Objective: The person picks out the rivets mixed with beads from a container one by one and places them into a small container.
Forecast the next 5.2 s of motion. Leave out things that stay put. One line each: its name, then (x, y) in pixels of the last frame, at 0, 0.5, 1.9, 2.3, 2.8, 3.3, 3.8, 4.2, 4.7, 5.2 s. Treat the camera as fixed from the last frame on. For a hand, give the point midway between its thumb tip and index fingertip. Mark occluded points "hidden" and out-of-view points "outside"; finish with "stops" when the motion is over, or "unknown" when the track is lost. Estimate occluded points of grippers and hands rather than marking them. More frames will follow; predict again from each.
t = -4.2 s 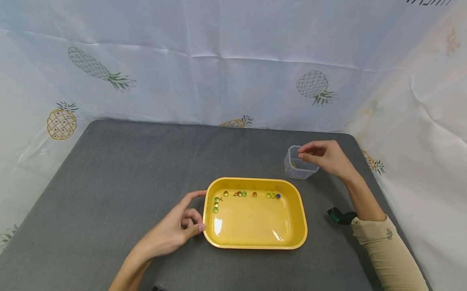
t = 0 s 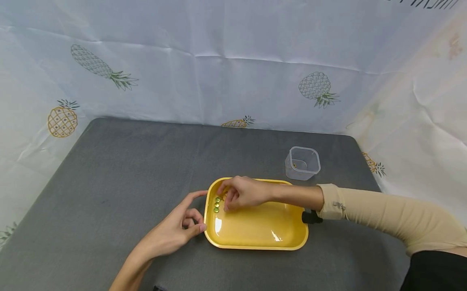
small gold rivet: (222, 200) (222, 200) hidden hidden hidden (235, 210) (238, 203) (243, 195) (252, 180) (269, 168)
right hand: (221, 206) (225, 207) (236, 224) (236, 223) (235, 217) (236, 212) (239, 205) (243, 198) (253, 185) (271, 171)

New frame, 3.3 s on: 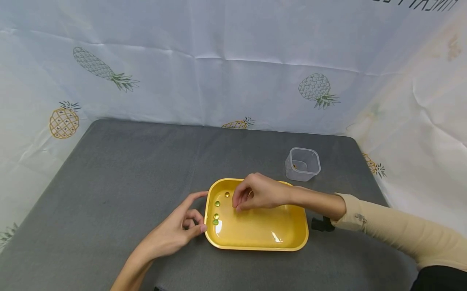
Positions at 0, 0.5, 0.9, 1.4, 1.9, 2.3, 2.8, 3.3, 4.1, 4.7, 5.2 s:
small gold rivet: (236, 210) (239, 203) (243, 195) (252, 180) (269, 169) (281, 161) (293, 155) (299, 154) (299, 157) hidden hidden
right hand: (236, 212) (240, 206) (244, 199) (253, 185) (271, 172) (284, 163) (297, 158) stops

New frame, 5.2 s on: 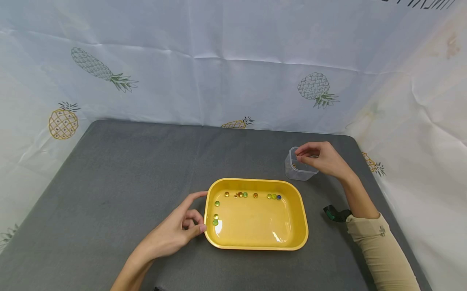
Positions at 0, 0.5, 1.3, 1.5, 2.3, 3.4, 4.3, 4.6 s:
right hand: (299, 158) (300, 158) (299, 157) (298, 157) (281, 162) (257, 182) (244, 196) (241, 197)

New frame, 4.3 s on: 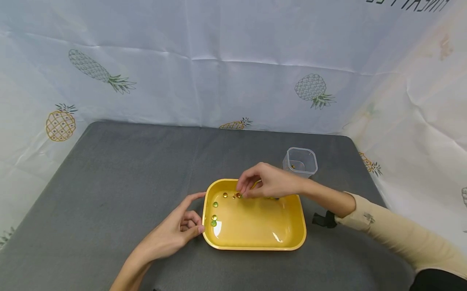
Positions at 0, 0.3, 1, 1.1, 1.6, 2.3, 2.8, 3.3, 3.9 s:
small gold rivet: (233, 196) (233, 196) hidden hidden hidden hidden hidden (237, 201) (244, 191)
right hand: (242, 197) (239, 198) (234, 203) (234, 203) (233, 206) (237, 209) (238, 211) (239, 205) (246, 193)

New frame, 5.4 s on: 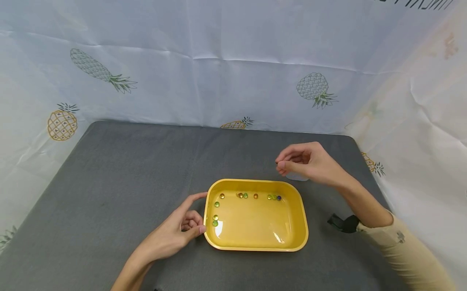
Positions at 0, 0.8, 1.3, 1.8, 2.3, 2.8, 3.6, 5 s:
small gold rivet: (277, 164) (293, 153) (297, 151) (301, 151) (302, 152) (301, 153) (300, 155) (296, 162)
right hand: (281, 166) (298, 156) (301, 154) (305, 152) (305, 154) (304, 155) stops

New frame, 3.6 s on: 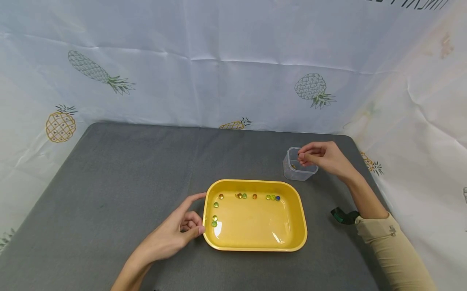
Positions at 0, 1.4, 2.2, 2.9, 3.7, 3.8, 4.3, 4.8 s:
right hand: (302, 156) (299, 157) (288, 161) (268, 171) (245, 186) (243, 188) (236, 193) (234, 195)

